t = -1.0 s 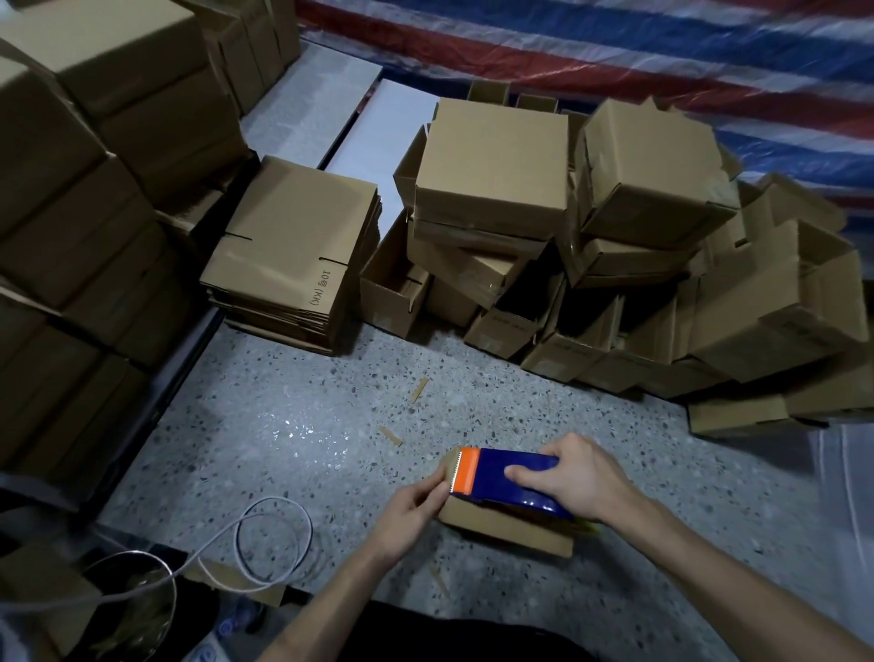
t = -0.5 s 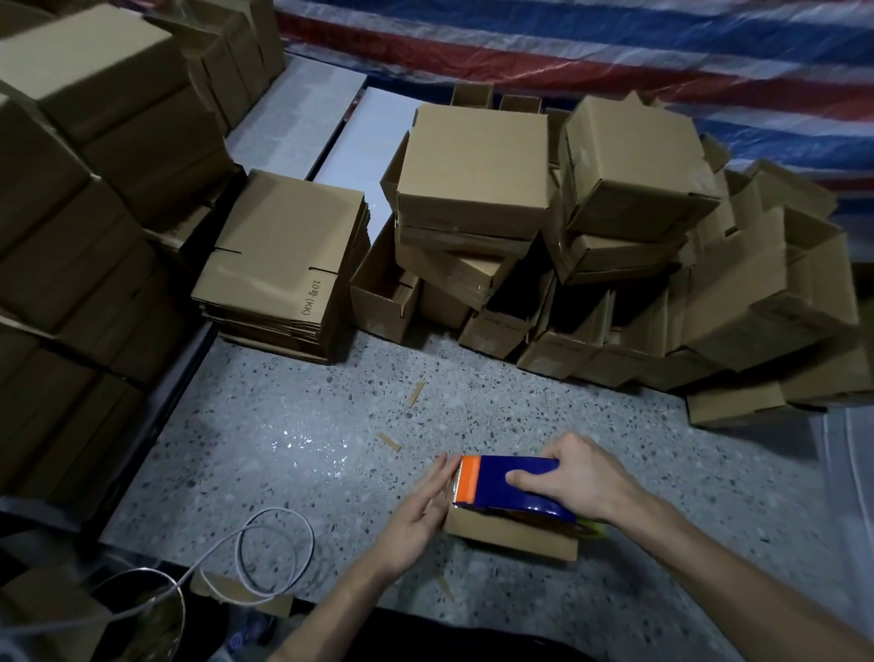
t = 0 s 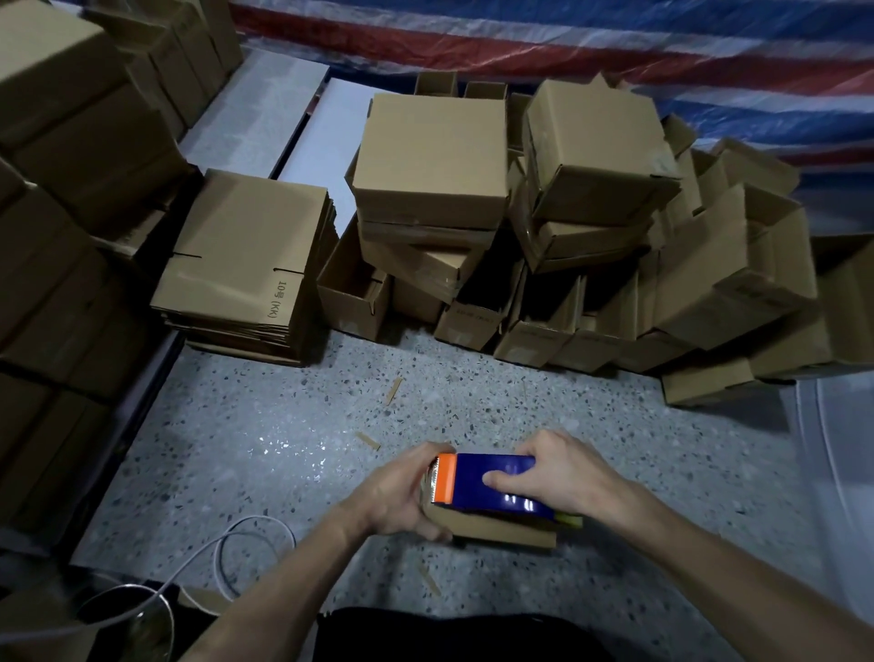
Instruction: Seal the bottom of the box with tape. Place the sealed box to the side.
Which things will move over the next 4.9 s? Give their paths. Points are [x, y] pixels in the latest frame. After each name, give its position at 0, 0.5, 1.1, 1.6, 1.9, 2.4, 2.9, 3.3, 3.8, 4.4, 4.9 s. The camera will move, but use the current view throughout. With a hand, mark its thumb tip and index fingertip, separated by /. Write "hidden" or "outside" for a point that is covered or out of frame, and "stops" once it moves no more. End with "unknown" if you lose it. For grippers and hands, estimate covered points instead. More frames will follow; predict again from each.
small brown cardboard box: [489, 521] [491, 499] [493, 499] [493, 500] [493, 497] [494, 498] [484, 496] [485, 500] [473, 423] [506, 455] [523, 166]
blue and orange tape dispenser: [494, 486] [630, 503] [598, 507] [582, 534] [585, 497] [616, 524] stops
left hand: [453, 539]/[456, 452] [455, 540]/[456, 451] [457, 541]/[453, 451] [454, 543]/[454, 454] [455, 539]/[453, 451] [456, 544]/[458, 444] [473, 496]/[443, 463] [449, 469]/[442, 500] [476, 466]/[398, 392] [477, 490]/[465, 459] [419, 222]/[422, 207]
right hand: [482, 476]/[516, 485] [629, 496]/[658, 512] [579, 484]/[623, 508] [568, 466]/[573, 502] [583, 508]/[599, 509] [562, 475]/[596, 482] [537, 454]/[541, 457] [541, 452]/[532, 452] [522, 458]/[538, 418] [512, 487]/[520, 465] [595, 253]/[573, 227]

